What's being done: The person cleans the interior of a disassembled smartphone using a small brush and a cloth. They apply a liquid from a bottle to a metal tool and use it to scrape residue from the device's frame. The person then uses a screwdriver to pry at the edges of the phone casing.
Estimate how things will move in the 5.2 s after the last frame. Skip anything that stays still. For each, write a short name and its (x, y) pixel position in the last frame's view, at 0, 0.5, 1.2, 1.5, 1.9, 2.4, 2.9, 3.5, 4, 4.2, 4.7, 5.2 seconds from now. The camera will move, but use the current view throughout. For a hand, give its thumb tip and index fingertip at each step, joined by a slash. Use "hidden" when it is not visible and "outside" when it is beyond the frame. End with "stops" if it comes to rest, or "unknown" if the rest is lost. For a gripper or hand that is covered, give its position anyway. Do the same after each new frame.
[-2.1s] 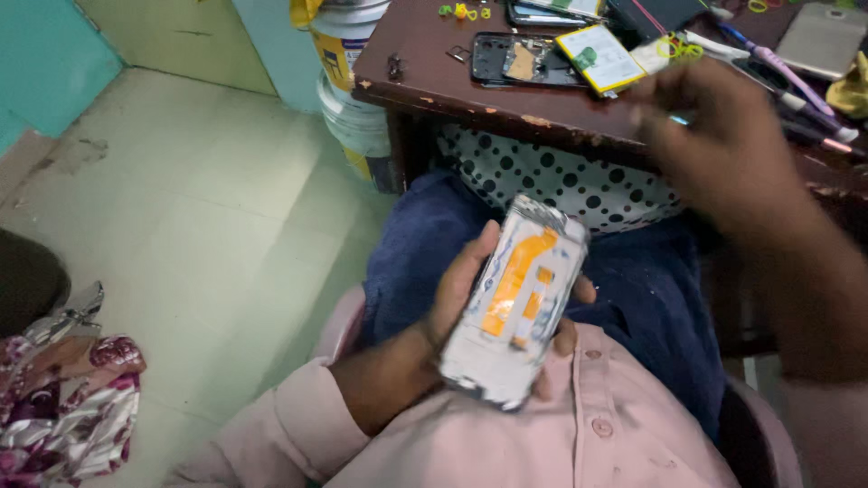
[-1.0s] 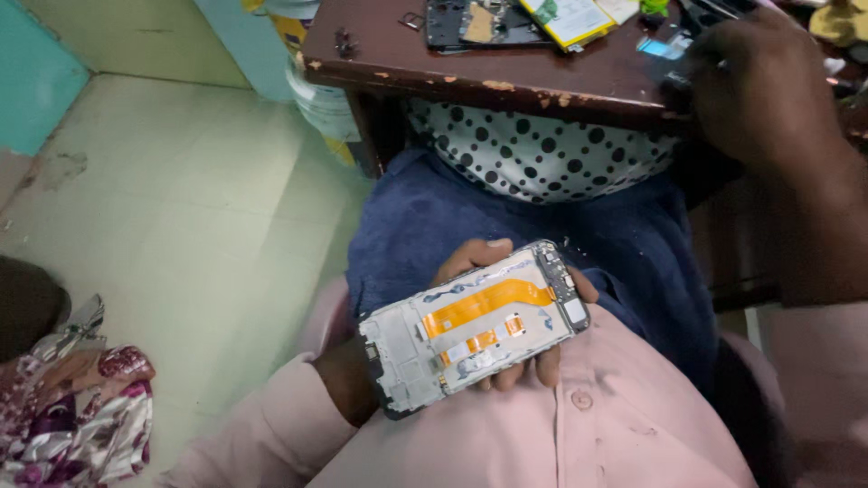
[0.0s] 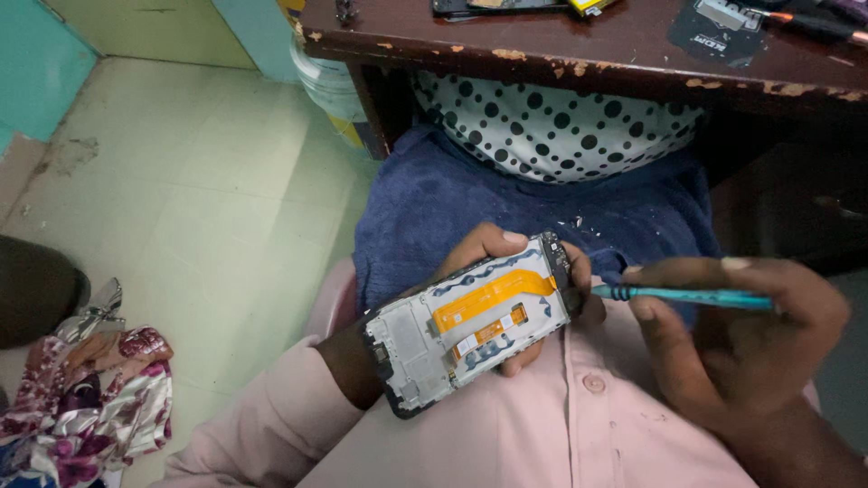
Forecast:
disassembled smartphone frame: (472, 325) (476, 328) (471, 320) (465, 320) (467, 316) (469, 311) (471, 310) (474, 307) (479, 306) (479, 311) (489, 322) (487, 322)
teal screwdriver: (682, 296) (642, 305) (651, 298) (641, 301) (643, 298) (641, 284) (642, 285) (653, 285) (677, 232) (612, 264) (603, 266) (591, 275)
orange flex cable with small circuit board: (496, 290) (505, 293) (499, 286) (492, 285) (499, 280) (494, 279) (496, 279) (497, 275) (501, 274) (499, 272) (512, 285) (512, 285)
small black speaker cover: (562, 274) (561, 276) (557, 272) (551, 274) (555, 274) (562, 281) (562, 280) (565, 278) (569, 273) (554, 241) stops
left hand: (515, 235)/(582, 282) (520, 246)/(589, 284) (515, 239)/(573, 280) (520, 231)/(570, 286) (519, 233)/(591, 287) (511, 233)/(607, 278) (510, 236)/(608, 276) (512, 233)/(604, 277) (530, 226)/(597, 293) (506, 226)/(593, 219) (527, 234)/(593, 220) (529, 235)/(597, 224)
right hand: (645, 306)/(721, 265) (675, 315)/(657, 255) (662, 322)/(668, 257) (654, 330)/(655, 270) (661, 309)/(651, 252) (660, 306)/(642, 242) (653, 314)/(635, 246) (674, 314)/(647, 259) (622, 263)/(627, 230) (582, 295)/(586, 272) (561, 276)/(585, 258) (564, 279)/(577, 263)

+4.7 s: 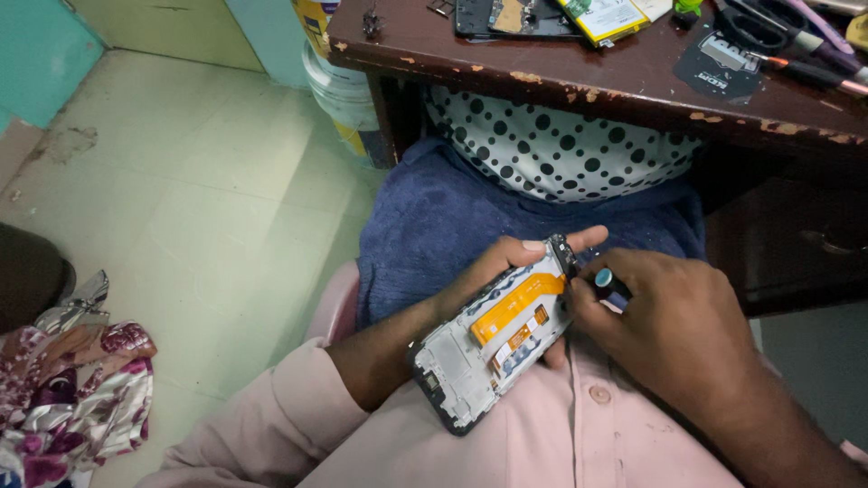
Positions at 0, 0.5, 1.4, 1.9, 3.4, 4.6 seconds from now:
disassembled smartphone frame: (494, 335) (492, 335) (485, 318) (483, 319) (487, 334) (491, 324)
teal screwdriver: (609, 286) (598, 294) (581, 7) (622, 17) (589, 279) (660, 40)
orange flex cable with small circuit board: (518, 300) (518, 299) (504, 282) (500, 282) (507, 303) (508, 291)
small black speaker cover: (564, 258) (563, 260) (554, 269) (550, 269) (564, 253) (568, 51)
left hand: (536, 251)/(599, 241) (538, 251)/(603, 245) (513, 238)/(585, 252) (514, 238)/(576, 250) (542, 236)/(577, 304) (528, 229)/(600, 252)
right hand: (568, 293)/(591, 278) (571, 296)/(584, 281) (561, 29)/(580, 18) (592, 38)/(590, 18) (562, 268)/(583, 259) (598, 49)/(604, 49)

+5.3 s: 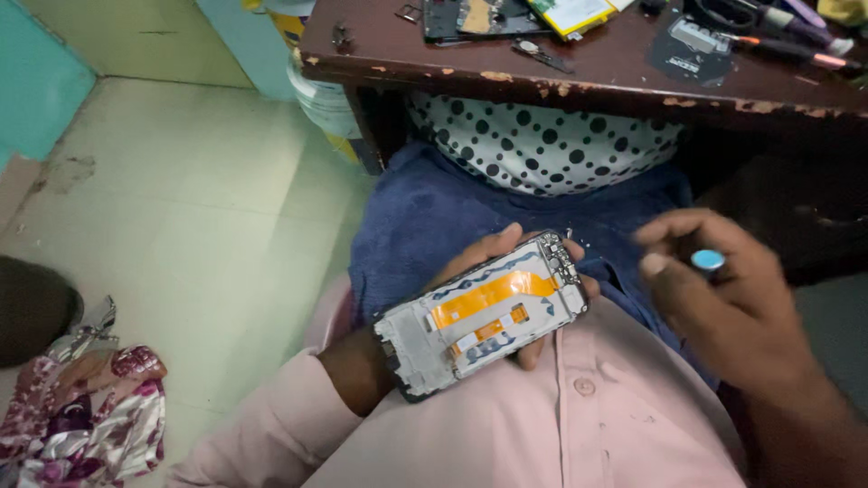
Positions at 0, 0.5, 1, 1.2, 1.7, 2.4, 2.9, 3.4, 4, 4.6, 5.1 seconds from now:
teal screwdriver: (707, 264) (665, 299) (644, 300) (638, 290) (626, 297) (622, 307) (656, 305) (711, 324) (654, 148) outside (633, 107)
orange flex cable with small circuit board: (496, 290) (493, 297) (495, 297) (498, 299) (509, 308) (504, 300) (511, 302) (525, 304) (587, 308) outside (485, 10)
left hand: (510, 226)/(571, 253) (514, 235)/(579, 270) (525, 233)/(562, 313) (521, 235)/(574, 268) (523, 237)/(563, 250) (523, 244)/(558, 250) (521, 236)/(555, 305) (518, 234)/(568, 280) (524, 226)/(574, 267) (520, 228)/(567, 266) (507, 219)/(565, 249)
right hand: (649, 265)/(645, 249) (605, 320)/(606, 291) (586, 315)/(589, 286) (584, 310)/(588, 291) (579, 300)/(577, 287) (574, 309)/(582, 291) (593, 309)/(582, 277) (618, 323)/(615, 291) (666, 307)/(670, 286) outside unknown

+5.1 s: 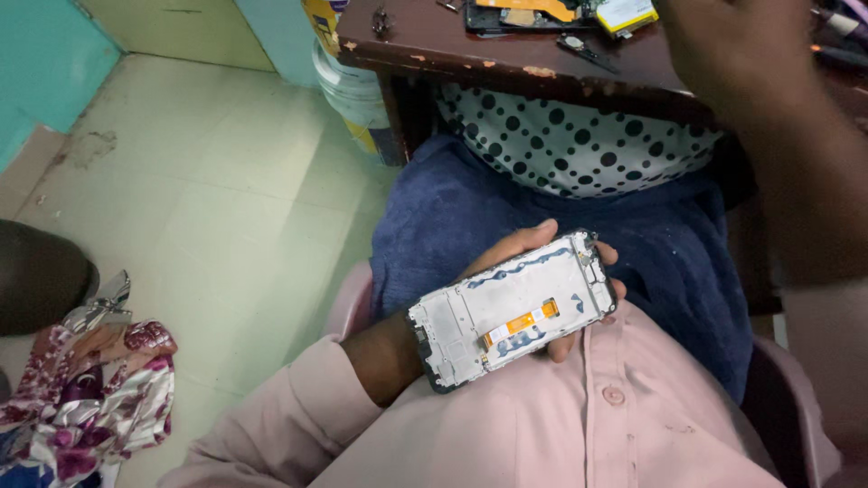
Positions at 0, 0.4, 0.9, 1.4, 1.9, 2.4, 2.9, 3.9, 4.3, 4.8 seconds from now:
disassembled smartphone frame: (511, 310) (513, 310) (509, 310) (516, 305) (513, 301) (511, 303) (516, 305) (524, 319) (525, 323) (528, 329)
teal screwdriver: (700, 115) (725, 251) (666, 268) (768, 24) (714, 59) stops
thin metal blade: (753, 49) (753, 49) (753, 49) (753, 49) (753, 49) (743, 43) (698, 172) (636, 272) stops
left hand: (548, 222)/(607, 257) (550, 225)/(594, 291) (551, 221)/(620, 262) (554, 213)/(628, 251) (550, 213)/(623, 250) (548, 213)/(622, 253) (553, 219)/(630, 299) (557, 233)/(601, 316) (573, 242)/(618, 293) (580, 242)/(623, 257)

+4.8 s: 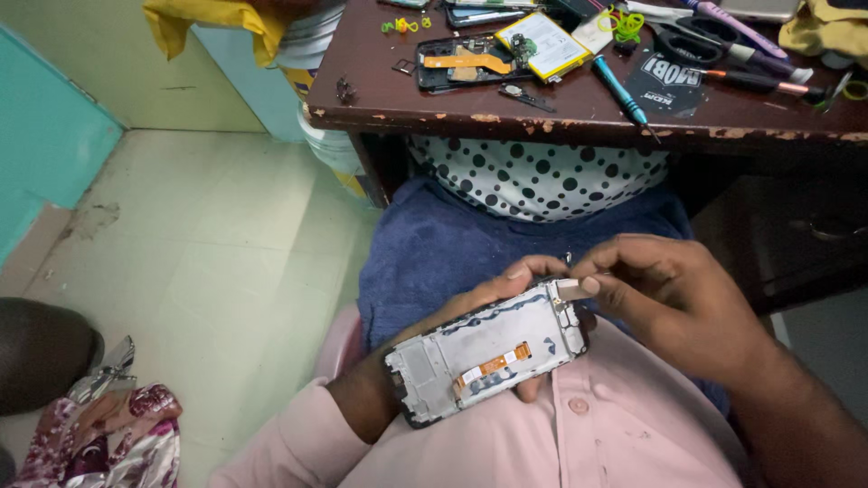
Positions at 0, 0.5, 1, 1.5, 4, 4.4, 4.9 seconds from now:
disassembled smartphone frame: (486, 350) (482, 355) (476, 355) (468, 351) (461, 337) stops
thin metal blade: (574, 289) (568, 287) (562, 285) (559, 287) (538, 285) (530, 288) (523, 292)
clear plastic bottle with pink label: hidden hidden hidden hidden (763, 134) (601, 232) (581, 231)
left hand: (519, 265)/(565, 273) (516, 263)/(555, 275) (513, 265)/(546, 277) (510, 263)/(538, 278) (500, 260)/(528, 271) (499, 259)/(526, 276) (495, 260)/(530, 269)
right hand: (590, 286)/(576, 285) (579, 286)/(571, 289) (577, 289)/(574, 287) (563, 291)/(557, 285) (709, 203)/(762, 126) (619, 249)/(596, 185) (607, 247)/(569, 202)

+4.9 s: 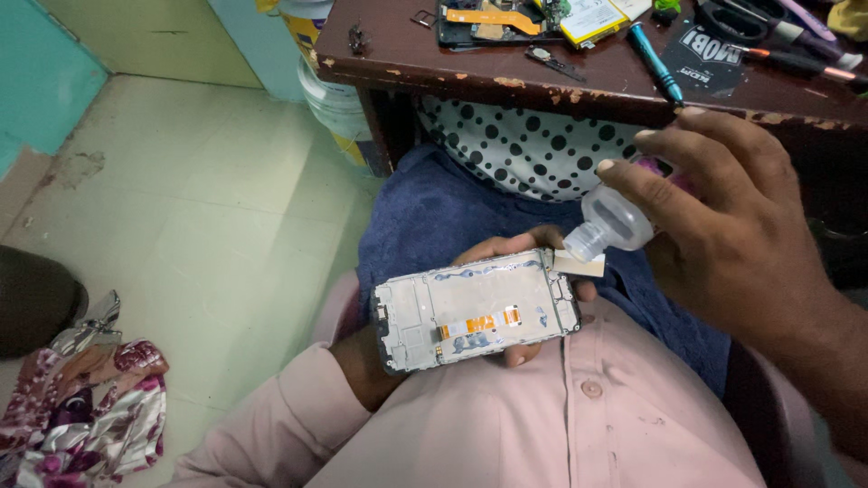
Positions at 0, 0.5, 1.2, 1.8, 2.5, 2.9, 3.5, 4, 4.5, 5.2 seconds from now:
thin metal blade: (579, 264) (579, 265) (578, 267) (577, 267) (607, 261) (570, 261) (578, 272) (580, 273) (588, 281) (589, 286)
clear plastic bottle with pink label: (633, 203) (633, 204) (630, 209) (625, 216) outside hidden hidden hidden hidden hidden
left hand: (519, 234)/(559, 245) (519, 234)/(552, 252) (520, 235)/(558, 243) (516, 234)/(555, 251) (540, 231)/(580, 240) (510, 234)/(542, 247) (515, 238)/(553, 252) (521, 242)/(568, 258) (530, 250)/(570, 287) (531, 253)/(567, 294)
right hand: (641, 227)/(609, 173) (644, 229)/(609, 175) (645, 226)/(606, 184) (627, 240)/(605, 180) (784, 186)/(835, 131) (777, 197)/(810, 152) (663, 242)/(658, 205) (608, 274)/(593, 262) (613, 287)/(595, 269) (613, 297)/(603, 273)

